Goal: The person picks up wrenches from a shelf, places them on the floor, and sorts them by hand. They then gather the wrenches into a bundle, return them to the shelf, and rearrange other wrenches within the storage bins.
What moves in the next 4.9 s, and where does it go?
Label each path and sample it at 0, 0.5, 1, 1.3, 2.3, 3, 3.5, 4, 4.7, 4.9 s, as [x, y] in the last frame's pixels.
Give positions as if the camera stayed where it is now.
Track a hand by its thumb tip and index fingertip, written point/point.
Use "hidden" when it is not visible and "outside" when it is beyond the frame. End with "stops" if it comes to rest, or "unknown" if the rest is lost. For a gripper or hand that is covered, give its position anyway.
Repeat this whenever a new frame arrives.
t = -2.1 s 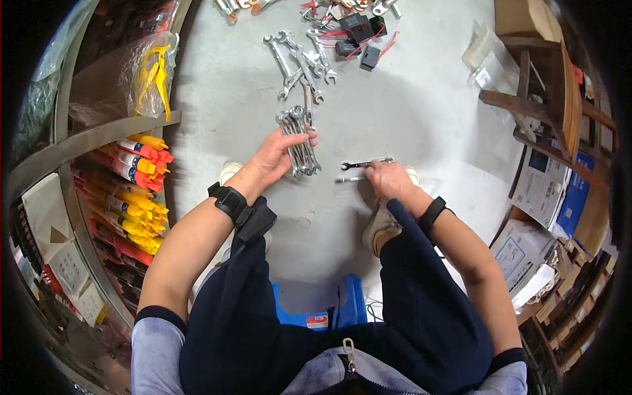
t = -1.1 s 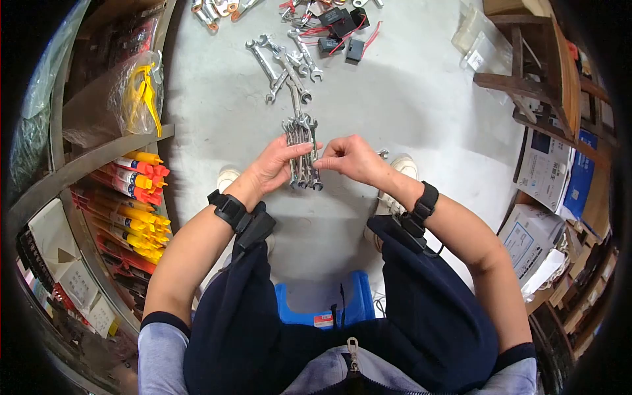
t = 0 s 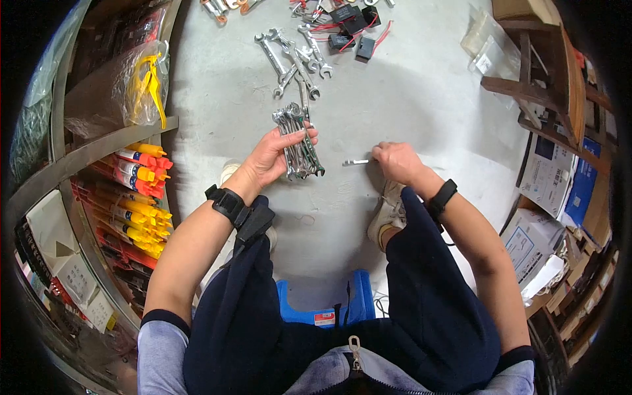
bundle of silver wrenches: [297, 142] [277, 131] [248, 144] [234, 144] [238, 144] [239, 146] [234, 144] [260, 127] [289, 124] [275, 123]
small silver wrench: [366, 161] [258, 138] [221, 150] hidden hidden hidden hidden hidden hidden hidden
small silver wrench: [285, 82] [285, 82] [285, 82] [284, 83] [286, 123] [286, 123] [279, 117] [282, 132] hidden hidden
left hand: [302, 132]/[309, 125] [279, 121]/[293, 111] [252, 134]/[259, 128] [238, 136]/[244, 133] [241, 135]/[248, 133] [242, 136]/[247, 132] [239, 137]/[244, 130] [268, 121]/[278, 115] [294, 120]/[293, 112] [279, 119]/[277, 112]
right hand: [383, 158]/[382, 155] [306, 133]/[308, 136] [270, 129]/[275, 124] [285, 97]/[284, 90] [312, 147]/[306, 142] [300, 122]/[291, 119] [297, 119]/[300, 115] [278, 130]/[287, 132] [453, 56]/[451, 49] [469, 48]/[468, 42]

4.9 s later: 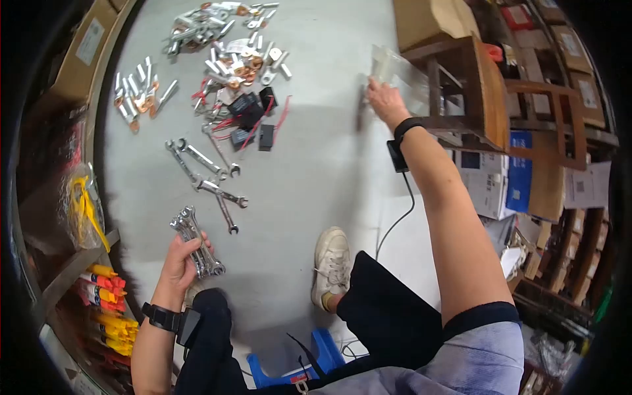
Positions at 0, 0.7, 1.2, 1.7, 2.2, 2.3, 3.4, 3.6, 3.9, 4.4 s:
bundle of silver wrenches: [197, 243] [184, 239] [178, 240] [165, 241] [167, 237] [166, 236] hidden hidden outside outside
clear plastic bags: [397, 75] [416, 90] [396, 81] [428, 89] [415, 94] [414, 94] [435, 130] stops
left hand: [200, 240]/[197, 230] [183, 236]/[183, 226] [176, 237]/[177, 229] [166, 239]/[167, 231] stops
right hand: [372, 98]/[371, 91] [418, 117]/[421, 119] [388, 114]/[386, 106] [407, 104]/[409, 103] [416, 110]/[419, 113] [416, 110]/[419, 113] [524, 394]/[525, 390] outside outside outside

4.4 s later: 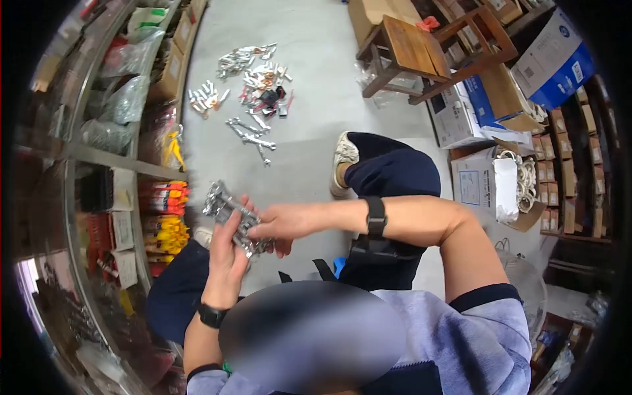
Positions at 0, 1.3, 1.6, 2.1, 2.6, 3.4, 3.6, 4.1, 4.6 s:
bundle of silver wrenches: [237, 218] [222, 215] [208, 224] [194, 241] [198, 238] [173, 250] [174, 244] [186, 270] [200, 254]
left hand: [238, 212]/[235, 195] [229, 209]/[219, 188] [203, 217]/[202, 192] [186, 229]/[188, 212] [193, 223]/[197, 213] [158, 242]/[160, 228] [161, 235]/[160, 225] [154, 244]/[156, 240] [173, 236]/[173, 218]
right hand: [252, 233]/[267, 245] [242, 234]/[244, 234] [227, 238]/[233, 239] [206, 248]/[217, 253] [208, 247]/[221, 253] [126, 271]/[119, 261] [95, 349]/[87, 353] [105, 362]/[95, 354] [90, 342]/[81, 336]

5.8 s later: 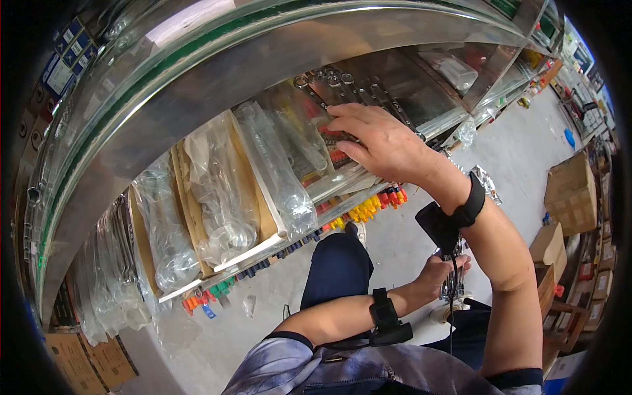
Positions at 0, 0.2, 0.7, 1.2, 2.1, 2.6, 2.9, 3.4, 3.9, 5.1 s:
bundle of silver wrenches: [452, 274] [453, 274] [449, 281] [433, 270] [321, 240] [289, 162] [271, 167] [274, 155] [272, 160] [293, 165]
set of large combination wrenches: [355, 97] [359, 94] [375, 111] stops
long plastic packet of wrenches: [278, 170] [278, 170] [297, 155] [334, 173] [334, 173] [334, 173] [334, 173] [334, 173] [334, 173] [342, 146]
left hand: [466, 256]/[467, 254] [467, 255]/[468, 254] [460, 256]/[458, 259] [449, 263]/[452, 257] [334, 213]/[339, 201] [317, 264]/[301, 195] [314, 259]/[308, 206] [315, 243]/[302, 198] [349, 244]/[312, 191] [358, 251]/[332, 213]
right hand: [347, 146]/[341, 129] [353, 145]/[344, 128] [311, 194]/[302, 171] [467, 249]/[470, 218] [325, 285]/[318, 273] [293, 186]/[294, 181] [279, 184]/[288, 178] [276, 161]/[285, 107] [295, 174]/[305, 153] [337, 168]/[325, 153]

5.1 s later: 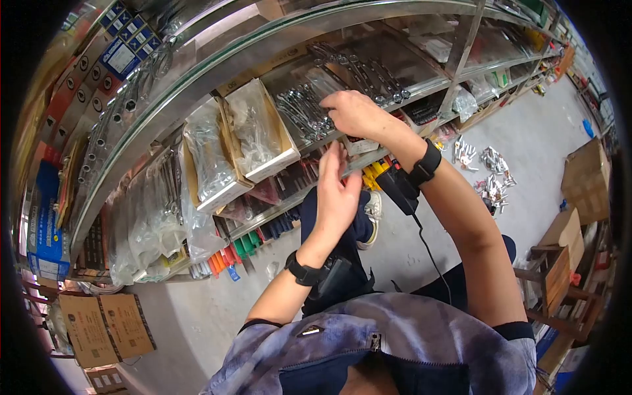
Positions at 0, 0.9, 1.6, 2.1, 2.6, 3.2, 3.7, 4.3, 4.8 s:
bundle of silver wrenches: [305, 113] [301, 116] [302, 110] [296, 113] [292, 104] [296, 106] [305, 108] [303, 104] [300, 105]
left hand: [352, 169]/[332, 141] [336, 172]/[315, 143] [335, 155]/[310, 135] [338, 160]/[313, 137] [331, 134]/[332, 112] [318, 137]/[320, 120] [311, 137]/[309, 122] [311, 132]/[310, 118] [318, 137]/[311, 123]
right hand: [335, 113]/[328, 106] [324, 120]/[322, 106] [339, 126]/[334, 114] [325, 128]/[314, 110] [296, 85]/[286, 79] [307, 98]/[295, 88] [346, 128]/[342, 116] [334, 130]/[327, 113] [336, 133]/[325, 118]

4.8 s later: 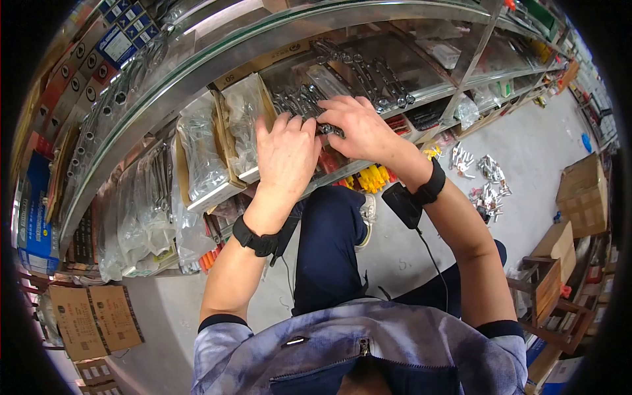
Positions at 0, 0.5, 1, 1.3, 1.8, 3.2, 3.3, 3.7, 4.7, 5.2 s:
left hand: [317, 139]/[310, 123] [317, 138]/[311, 126] [330, 131]/[312, 132] [324, 128]/[311, 129] [325, 128]/[321, 116] [461, 260]/[451, 249] [470, 268]/[466, 257] [501, 270]/[501, 262] [460, 198]/[456, 199] [449, 193]/[446, 196]
right hand: [336, 136]/[326, 119] [341, 134]/[337, 116] [336, 120]/[336, 112] [338, 119]/[339, 115] [324, 88]/[307, 75] [512, 221]/[510, 215] [536, 248]/[535, 242] [572, 297]/[571, 287] [459, 239]/[458, 238] [451, 233]/[454, 234]

